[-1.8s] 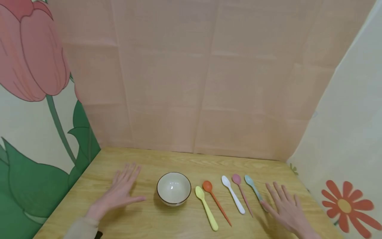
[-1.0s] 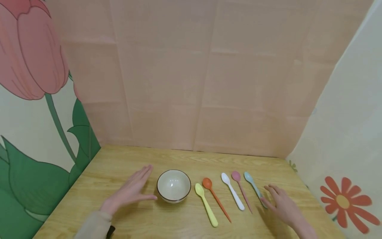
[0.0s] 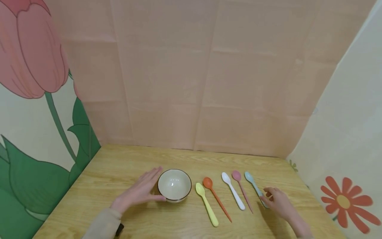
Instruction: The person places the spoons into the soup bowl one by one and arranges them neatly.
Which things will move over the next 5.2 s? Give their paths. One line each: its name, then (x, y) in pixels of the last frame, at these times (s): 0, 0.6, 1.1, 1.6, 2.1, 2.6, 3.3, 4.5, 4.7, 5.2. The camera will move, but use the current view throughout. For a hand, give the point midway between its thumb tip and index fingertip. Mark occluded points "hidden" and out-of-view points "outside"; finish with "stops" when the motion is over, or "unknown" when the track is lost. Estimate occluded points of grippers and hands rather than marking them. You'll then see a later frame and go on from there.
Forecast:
light blue plastic spoon: (255, 187) (255, 187) (255, 187) (255, 187) (256, 186) (255, 187) (251, 184) (231, 177) (228, 176) (218, 174)
right hand: (270, 194) (269, 197) (268, 198) (269, 199) (269, 198) (270, 198) (267, 193) (247, 187) (244, 187) (237, 185)

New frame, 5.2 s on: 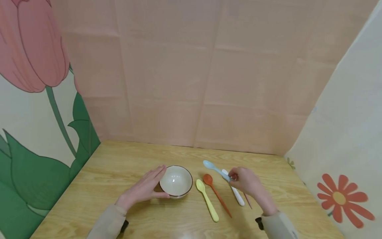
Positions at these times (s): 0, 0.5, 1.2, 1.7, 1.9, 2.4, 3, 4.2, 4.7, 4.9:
light blue plastic spoon: (219, 171) (211, 170) (199, 174) (192, 179) (190, 182) (188, 184) (186, 185) stops
right hand: (237, 181) (229, 179) (215, 182) (211, 186) (210, 187) (207, 189) (204, 187) (213, 184) (217, 183) (221, 182)

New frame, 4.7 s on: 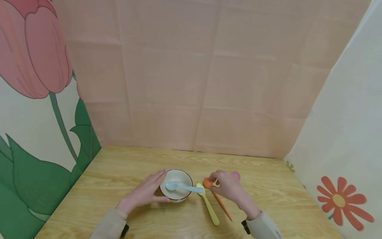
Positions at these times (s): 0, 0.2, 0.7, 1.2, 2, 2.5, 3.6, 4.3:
pink plastic spoon: (236, 176) (236, 176) (236, 176) (236, 176) (236, 176) (236, 176) (236, 176) (237, 186)
right hand: (217, 186) (221, 185) (229, 184) (238, 187) (248, 189) (252, 192) (253, 196) (252, 197)

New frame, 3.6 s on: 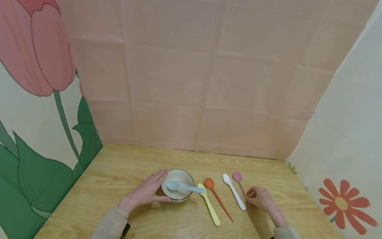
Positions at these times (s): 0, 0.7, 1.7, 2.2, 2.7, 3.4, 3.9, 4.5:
pink plastic spoon: (243, 190) (243, 189) (242, 189) (242, 189) (242, 187) (241, 182) (237, 178) (231, 175)
right hand: (254, 198) (253, 198) (254, 199) (254, 198) (255, 196) (254, 191) (250, 186) (244, 182)

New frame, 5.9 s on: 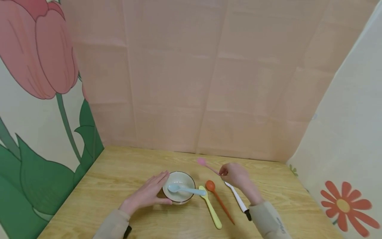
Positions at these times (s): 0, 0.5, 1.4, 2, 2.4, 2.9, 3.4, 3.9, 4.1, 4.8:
pink plastic spoon: (214, 171) (209, 171) (200, 175) (195, 179) (191, 182) (189, 185) stops
right hand: (229, 178) (224, 179) (215, 181) (211, 183) (208, 184) (205, 185) (206, 186) (205, 188) (205, 188) (217, 184)

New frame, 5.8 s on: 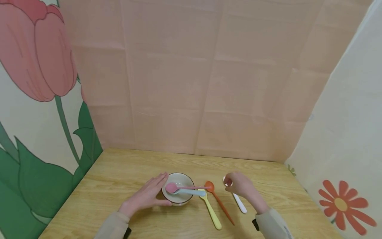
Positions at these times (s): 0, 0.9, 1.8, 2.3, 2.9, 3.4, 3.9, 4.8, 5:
white plastic spoon: (236, 198) (236, 198) (236, 198) (233, 194) (233, 194) (233, 191) (232, 184) (224, 176) (221, 175)
right hand: (233, 189) (245, 195) (247, 200) (244, 202) (245, 203) (246, 200) (245, 192) (239, 183) (236, 181)

